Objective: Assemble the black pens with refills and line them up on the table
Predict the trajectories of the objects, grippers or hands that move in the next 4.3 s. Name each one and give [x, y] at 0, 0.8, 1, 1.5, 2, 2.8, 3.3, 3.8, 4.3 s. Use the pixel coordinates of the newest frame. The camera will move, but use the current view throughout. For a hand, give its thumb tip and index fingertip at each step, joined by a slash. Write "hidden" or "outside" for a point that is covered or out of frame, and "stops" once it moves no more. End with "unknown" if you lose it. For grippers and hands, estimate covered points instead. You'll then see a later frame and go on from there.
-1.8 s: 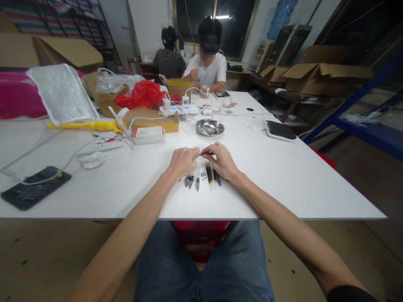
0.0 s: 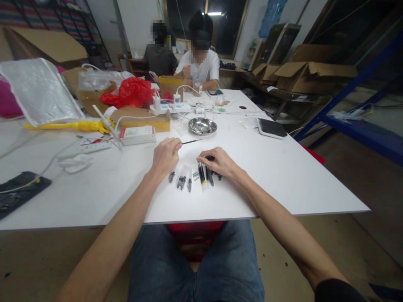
black ink refill: [190, 142] [191, 144] [191, 144] [194, 144] [200, 149] [206, 168] [204, 171] stops
clear pen barrel: [180, 144] [181, 146] [182, 146] [184, 146] [190, 152] hidden hidden hidden hidden
black pen grip section: [210, 159] [212, 163] [212, 164] stops
left hand: [179, 145]/[182, 150] [180, 147]/[183, 151] [181, 147]/[183, 152] [182, 148]/[184, 152] [192, 152]/[193, 156] [175, 154]/[175, 154] [178, 153]/[175, 157] [181, 148]/[180, 157] [178, 147]/[176, 154]
right hand: [198, 157]/[202, 164] [191, 168]/[194, 169] [189, 169]/[193, 169] [225, 152]/[227, 158] [210, 143]/[209, 145] [200, 154]/[204, 156] [203, 154]/[204, 157] [216, 144]/[215, 146] [220, 144]/[218, 147]

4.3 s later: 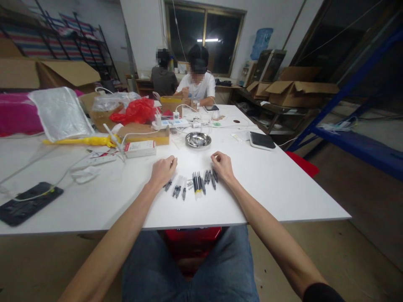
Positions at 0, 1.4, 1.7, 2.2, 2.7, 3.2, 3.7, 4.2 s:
black ink refill: [200, 181] [200, 181] [200, 181] [197, 177] [192, 169] [192, 158] [201, 156] [200, 156]
left hand: [175, 159]/[174, 165] [176, 165]/[174, 167] [177, 164]/[175, 166] [181, 158]/[179, 160] [189, 160]/[189, 165] [191, 164]/[184, 171] [188, 162]/[192, 162] [189, 163]/[192, 163]
right hand: [212, 157]/[211, 159] [200, 198]/[190, 165] [200, 197]/[191, 166] [197, 191]/[188, 163] [191, 184]/[190, 154] [191, 151]/[191, 153] [207, 148]/[206, 152] [207, 147]/[206, 152]

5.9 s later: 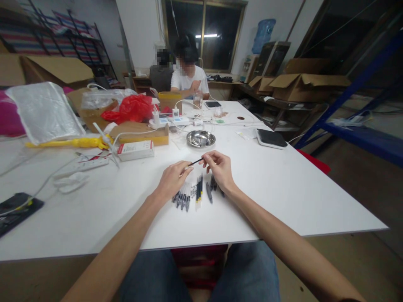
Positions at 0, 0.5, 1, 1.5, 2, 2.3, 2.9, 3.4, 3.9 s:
black ink refill: [196, 162] [193, 167] [192, 168] [189, 164] stops
right hand: [203, 154]/[203, 159] [196, 161]/[203, 175] [195, 165]/[200, 176] [201, 181]/[201, 178] [197, 184]/[194, 187] [198, 182]/[195, 186] [194, 182]/[193, 185] [198, 163]/[197, 165] [199, 160]/[199, 161]

